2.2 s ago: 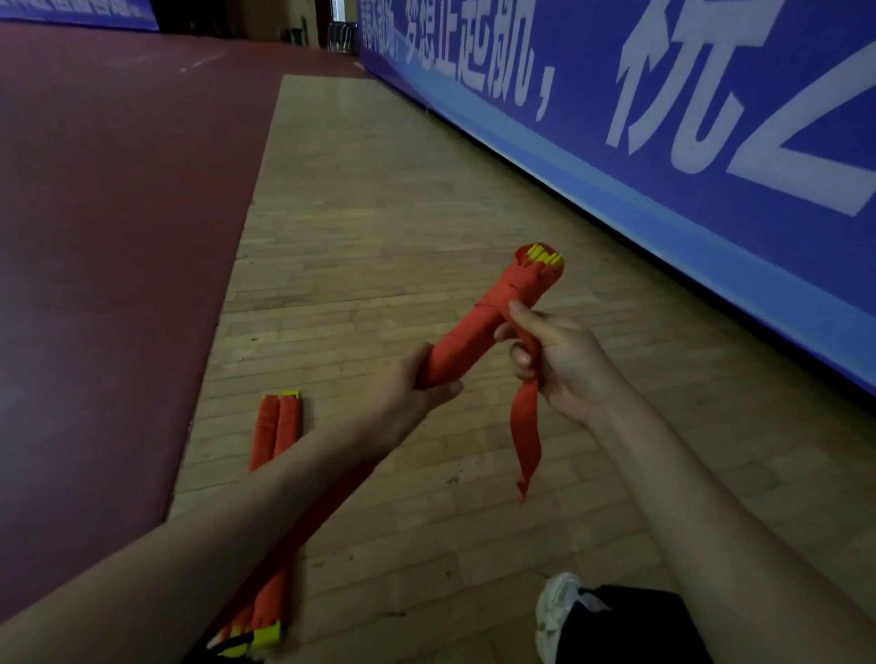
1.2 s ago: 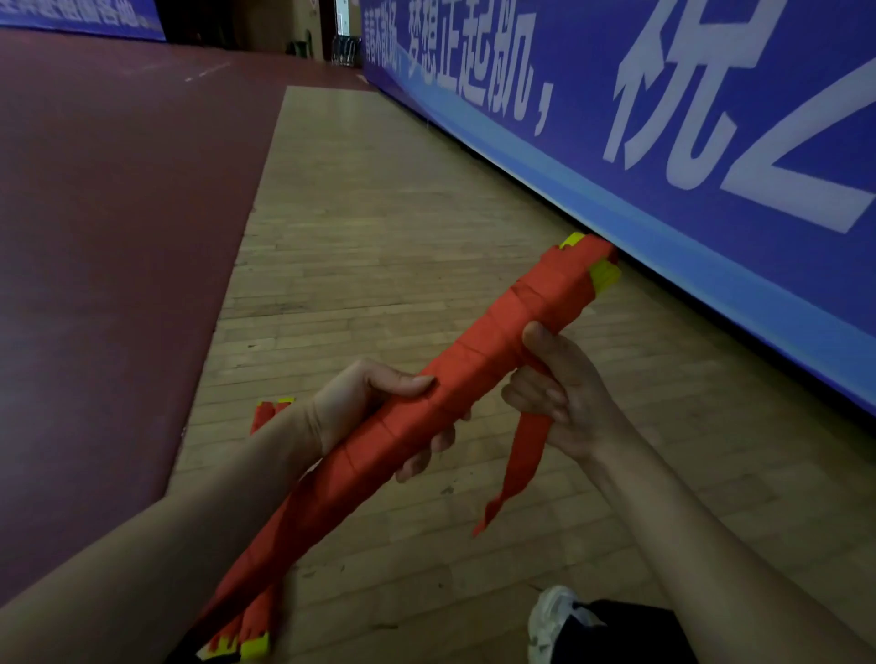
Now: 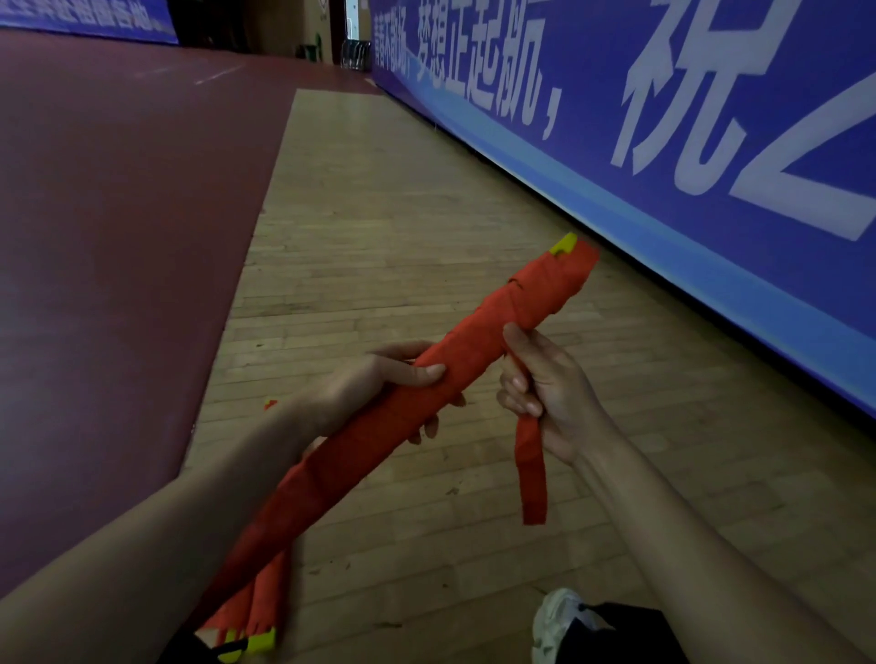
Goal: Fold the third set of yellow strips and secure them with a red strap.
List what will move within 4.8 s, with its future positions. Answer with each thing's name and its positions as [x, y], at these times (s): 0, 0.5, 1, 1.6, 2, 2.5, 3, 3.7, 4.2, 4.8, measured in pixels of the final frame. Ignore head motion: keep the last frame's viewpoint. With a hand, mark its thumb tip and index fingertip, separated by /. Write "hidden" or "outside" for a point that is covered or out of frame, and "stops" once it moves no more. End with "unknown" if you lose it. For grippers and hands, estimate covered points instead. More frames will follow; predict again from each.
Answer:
red-strapped bundle of yellow strips: [408, 404] [415, 410] [436, 400] [420, 409] [429, 413] [445, 409] [434, 402] [460, 416] [430, 393] [443, 388]
left hand: [449, 373]/[465, 364] [459, 380]/[471, 403] [471, 405]/[469, 365] [459, 380]/[485, 375] [457, 376]/[496, 398] [489, 398]/[484, 338] [471, 369]/[485, 338] [505, 388]/[509, 363] [467, 395]/[473, 353] [457, 407]/[477, 363]
right hand: [504, 328]/[493, 336] [509, 328]/[515, 362] [506, 316]/[509, 346] [494, 340]/[483, 343] [478, 353]/[487, 364] [498, 313]/[497, 341] [507, 324]/[496, 312] [512, 318]/[517, 350] [497, 339]/[496, 341] [496, 382]/[486, 366]

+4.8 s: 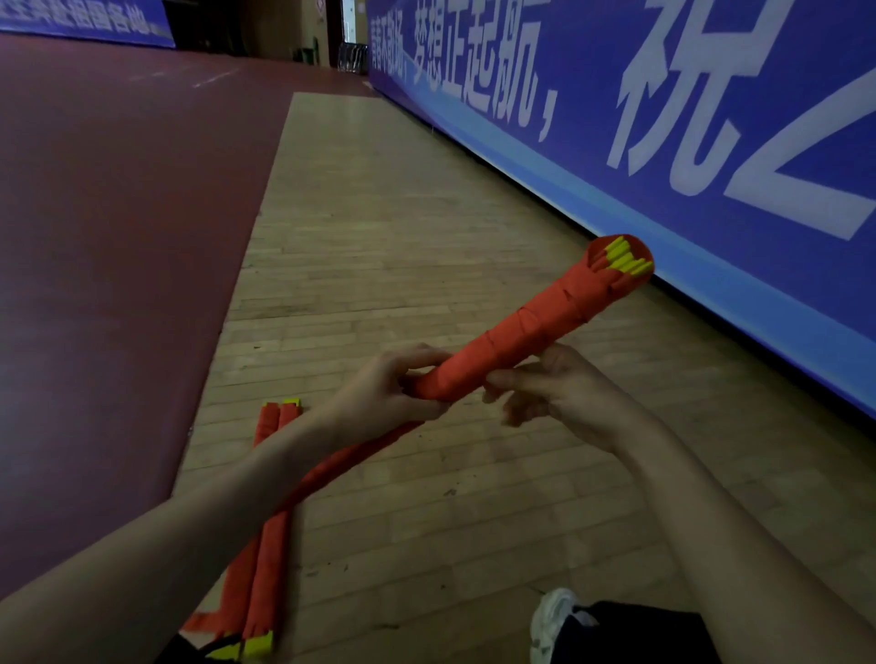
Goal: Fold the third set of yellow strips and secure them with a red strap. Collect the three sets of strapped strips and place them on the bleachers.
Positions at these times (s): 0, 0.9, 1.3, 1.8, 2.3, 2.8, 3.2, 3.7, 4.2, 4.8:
red-strapped bundle of yellow strips: [438, 387] [414, 377] [350, 385] [302, 468] [311, 488] [315, 495] [323, 486] [326, 482] [356, 435] [528, 183]
red-strapped bundle of yellow strips: [248, 541] [248, 541] [248, 541] [248, 541] [257, 513] [273, 510] [281, 506] [287, 501] [317, 452] [465, 241]
red-strapped bundle of yellow strips: [274, 534] [274, 534] [274, 534] [274, 534] [274, 534] [298, 507] [306, 505] [310, 502] [339, 455] [494, 243]
left hand: [452, 405]/[471, 362] [388, 388]/[424, 352] [312, 435]/[330, 406] [255, 517]/[250, 491] [269, 557]/[252, 557] [283, 541]/[284, 536] [293, 543]/[302, 544] [314, 539]/[305, 532] [337, 478]/[339, 472] [500, 220]/[497, 222]
right hand: [491, 380]/[481, 365] [428, 418]/[430, 385] [352, 413]/[358, 389] [299, 504]/[304, 483] [300, 548]/[329, 526] [300, 547]/[319, 533] [307, 535]/[325, 526] [319, 538]/[324, 518] [349, 474]/[353, 458] [512, 205]/[515, 205]

